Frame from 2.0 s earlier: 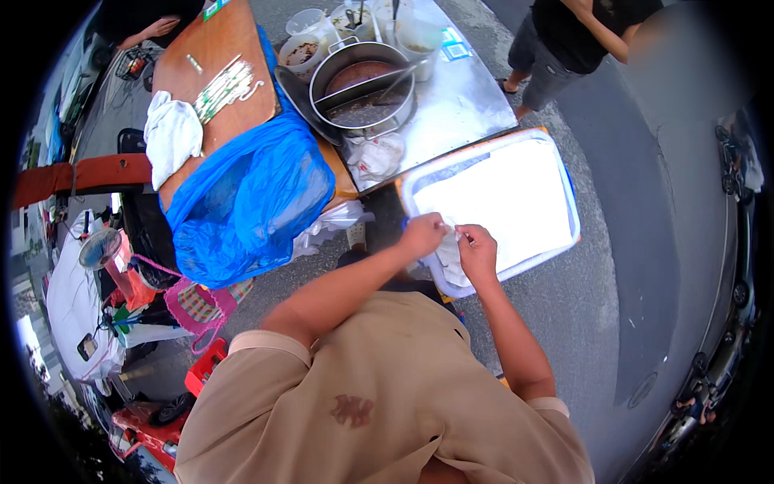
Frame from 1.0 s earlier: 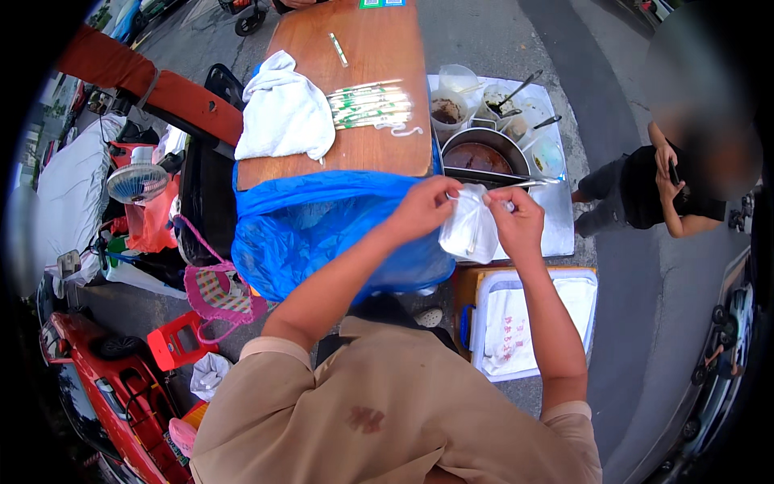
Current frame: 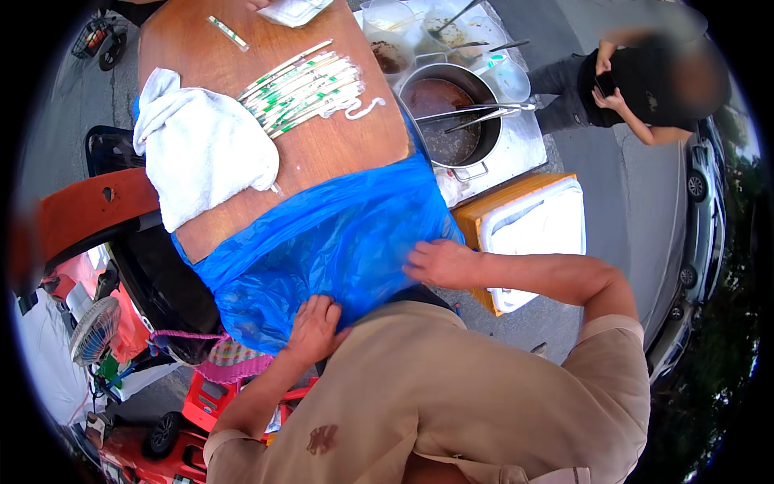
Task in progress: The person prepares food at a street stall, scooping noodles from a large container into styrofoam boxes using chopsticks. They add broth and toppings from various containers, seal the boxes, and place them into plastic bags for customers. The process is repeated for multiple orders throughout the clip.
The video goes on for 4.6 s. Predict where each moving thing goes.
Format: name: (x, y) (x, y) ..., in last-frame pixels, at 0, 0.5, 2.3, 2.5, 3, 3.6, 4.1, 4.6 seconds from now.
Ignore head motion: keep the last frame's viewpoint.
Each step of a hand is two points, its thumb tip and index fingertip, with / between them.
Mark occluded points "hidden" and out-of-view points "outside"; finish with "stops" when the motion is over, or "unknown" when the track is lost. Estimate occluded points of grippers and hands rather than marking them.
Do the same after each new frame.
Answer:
blue plastic cover sheet: (329, 252) (325, 183) (262, 178) stops
white styrofoam clamshell box: hidden hidden hidden hidden (91, 424) (233, 387) (247, 356) (239, 346)
pair of long wooden chopsticks: hidden hidden hidden hidden hidden hidden (364, 191) (352, 204)
left hand: (348, 330)/(338, 308) (265, 267)/(259, 250) (123, 311)/(125, 310) (113, 323)/(115, 323) (103, 442)/(102, 443) (202, 389)/(195, 372) (231, 368)/(230, 342) (229, 363)/(223, 341)
right hand: (426, 283)/(412, 269) (424, 82)/(424, 75) (378, 185)/(374, 182) (356, 189)/(353, 184) (294, 215)/(292, 215) (326, 228)/(326, 226) (352, 194)/(350, 192) (344, 191)/(343, 189)

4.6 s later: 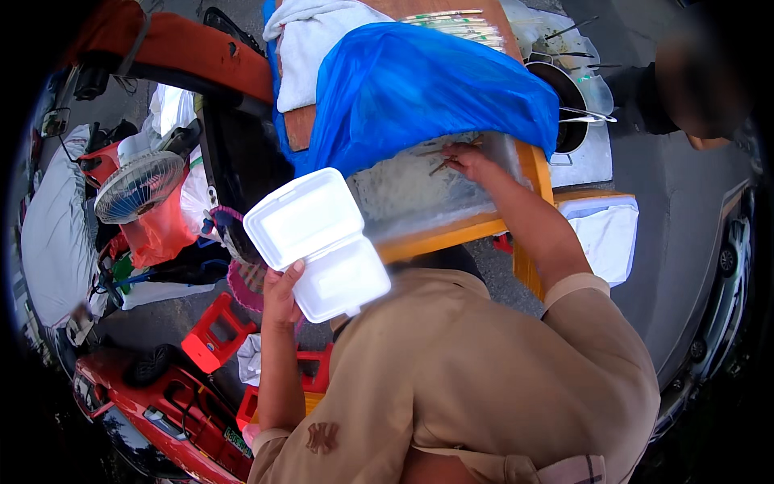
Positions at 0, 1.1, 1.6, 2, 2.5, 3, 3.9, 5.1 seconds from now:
white styrofoam clamshell box: (319, 248) (372, 175) (381, 177) (381, 167) (393, 181) (352, 207) (368, 232) (615, 238)
pair of long wooden chopsticks: (450, 161) (562, 203) (495, 195) (447, 236) (446, 264) (485, 216) hidden hidden
portion of white noodles: (405, 181) (410, 225) (395, 196) (398, 172) (387, 184) (376, 195) hidden hidden
left hand: (302, 263)/(299, 240) (377, 167)/(382, 150) (338, 152)/(392, 148) (326, 157)/(386, 137) (364, 148)/(392, 143) (312, 161)/(374, 158) (327, 186)/(353, 163) (562, 196)/(569, 173)
right hand: (447, 146)/(445, 146) (566, 186)/(556, 187) (493, 188)/(492, 185) (449, 236)/(452, 227) (441, 269)/(440, 262) (489, 213)/(484, 204) (401, 204)/(399, 190) (588, 236)/(583, 230)

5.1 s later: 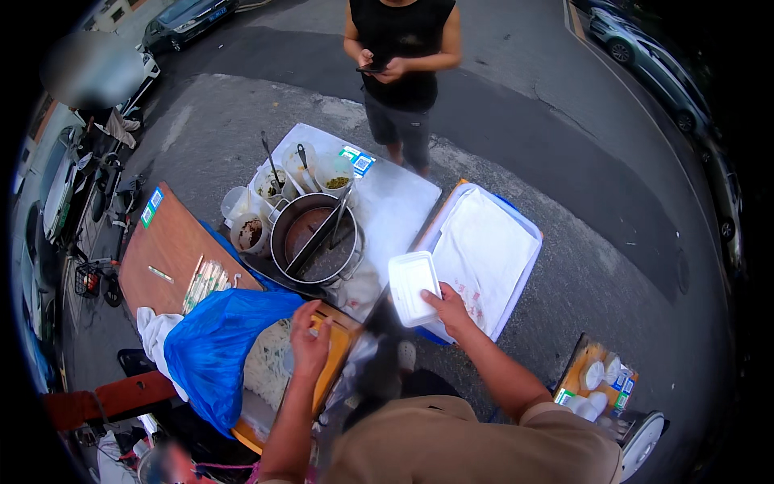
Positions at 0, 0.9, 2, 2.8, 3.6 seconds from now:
white styrofoam clamshell box: (414, 288) (465, 275) (510, 335) stops
clear plastic cup: hidden (580, 428) (580, 428) (582, 415) (581, 473)
left hand: (333, 322)/(321, 302) (372, 404)/(369, 402) outside/(515, 477) (578, 416)/(594, 408) (594, 462)/(594, 459)
right hand: (424, 292)/(425, 286) (448, 282)/(466, 283) outside outside outside

